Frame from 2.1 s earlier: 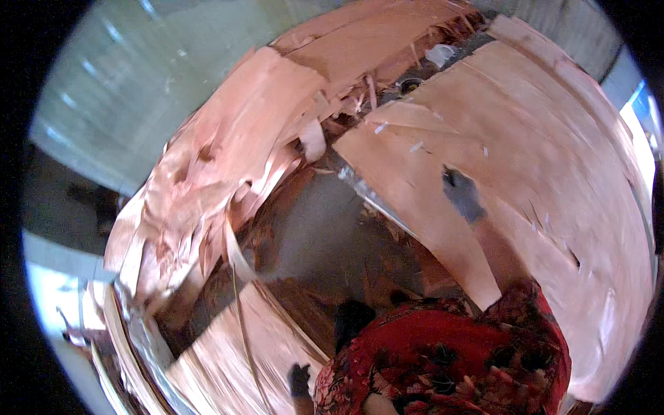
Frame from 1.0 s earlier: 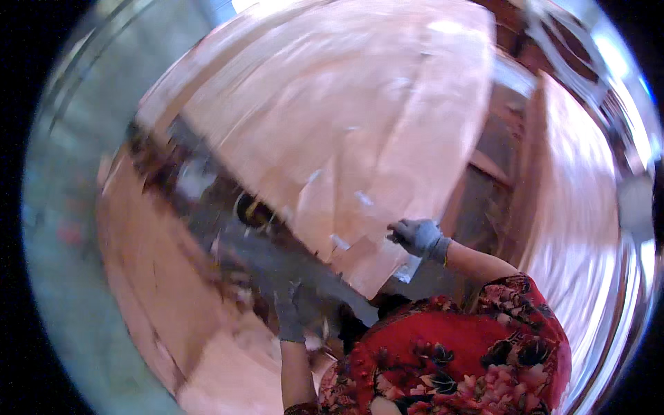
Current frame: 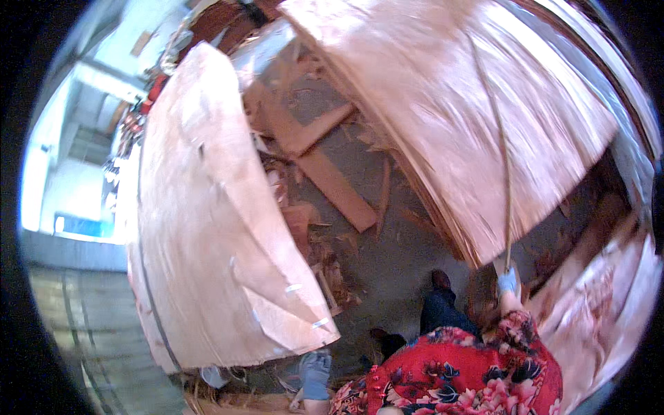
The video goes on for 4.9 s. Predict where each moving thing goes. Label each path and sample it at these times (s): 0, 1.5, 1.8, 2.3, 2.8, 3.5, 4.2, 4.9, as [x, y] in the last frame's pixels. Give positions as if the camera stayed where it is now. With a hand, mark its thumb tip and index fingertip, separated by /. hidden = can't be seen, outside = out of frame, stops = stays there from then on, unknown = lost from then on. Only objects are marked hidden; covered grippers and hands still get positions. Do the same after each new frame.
large wood veneer sheet: [472, 114] [169, 292] [173, 302] [194, 296] stops
long thin wooden stick: [501, 145] [195, 273] [199, 260] [179, 258] [210, 328] stops
black utility knife: hidden [296, 344] [315, 358] [235, 295] [217, 324] [222, 329] stops
left hand: [305, 359]/[310, 355] [231, 391]/[233, 387] [199, 374]/[203, 380] [217, 384]/[218, 385] [216, 392]/[220, 392] [208, 403]/[209, 403] [203, 392]/[196, 384] [212, 387]/[215, 386]
right hand: [494, 274]/[497, 267] [263, 326]/[266, 326] [280, 335]/[285, 336] [224, 307]/[223, 293] [218, 343]/[210, 335] [205, 389]/[210, 389] [205, 386]/[208, 386] [215, 390]/[213, 381]

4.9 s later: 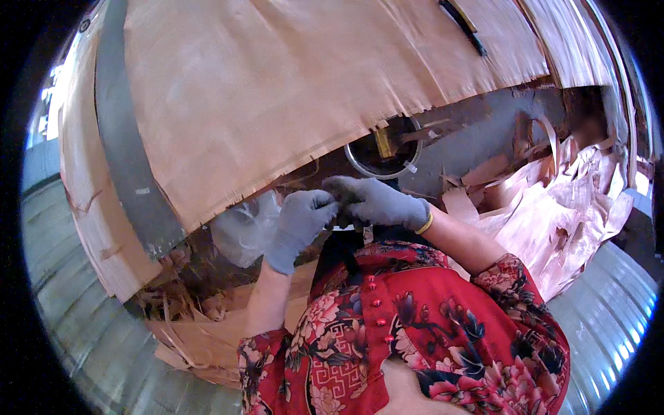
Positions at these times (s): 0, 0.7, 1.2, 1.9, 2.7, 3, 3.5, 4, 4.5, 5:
white tape strip: [342, 226] [444, 116] [388, 176] [263, 260] [267, 200] [266, 116] [237, 125] [236, 144] [222, 139] [228, 138]
left hand: [338, 206]/[333, 205] [360, 149]/[354, 154] [364, 149]/[355, 148] [249, 313]/[243, 312] [228, 229]/[224, 228] [212, 201]/[211, 208] [224, 213]/[225, 211] [199, 211]/[165, 212] [200, 210]/[169, 209] [202, 208]/[171, 200]
right hand: [347, 210]/[330, 191] [418, 154]/[412, 132] [434, 177]/[428, 158] [422, 172]/[419, 158] [345, 170]/[337, 167] [356, 48]/[341, 33] [222, 211]/[213, 202] [204, 185]/[213, 189] [178, 179]/[190, 180] [175, 183]/[190, 175]

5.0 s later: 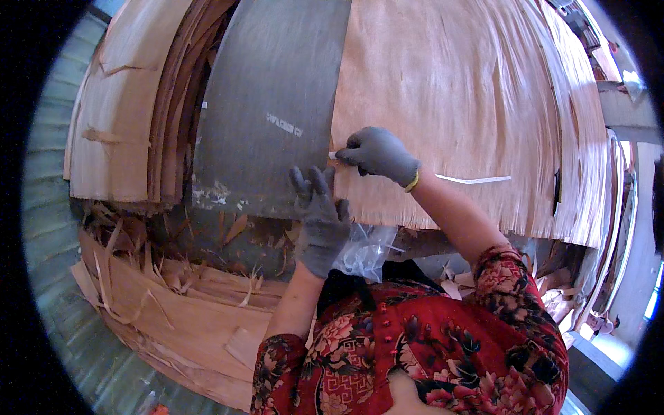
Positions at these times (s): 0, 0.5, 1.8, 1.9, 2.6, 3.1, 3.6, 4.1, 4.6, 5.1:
white tape strip: [454, 179] [457, 191] [354, 193] [357, 190] [378, 171] [391, 159] [341, 111] [233, 92] outside outside
left hand: [344, 201]/[320, 167] [354, 193]/[346, 153] [346, 197]/[340, 171] [343, 199]/[341, 174] [177, 225]/[177, 210] [148, 153]/[153, 140] [150, 79]/[158, 71] outside outside outside
right hand: [339, 155]/[355, 161] [358, 155]/[369, 163] [356, 197]/[359, 195] [360, 188]/[360, 185] [390, 134]/[393, 141] [385, 153]/[387, 158] [344, 112]/[340, 120] [291, 43]/[281, 49] outside outside

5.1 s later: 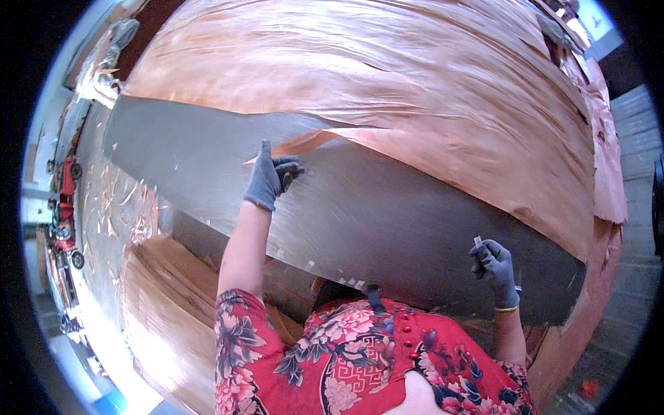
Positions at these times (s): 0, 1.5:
white tape strip: [480, 245] [374, 157]
left hand: [272, 143]/[296, 160] [274, 118]/[260, 115]
right hand: [481, 244]/[475, 254] [346, 116]/[339, 128]

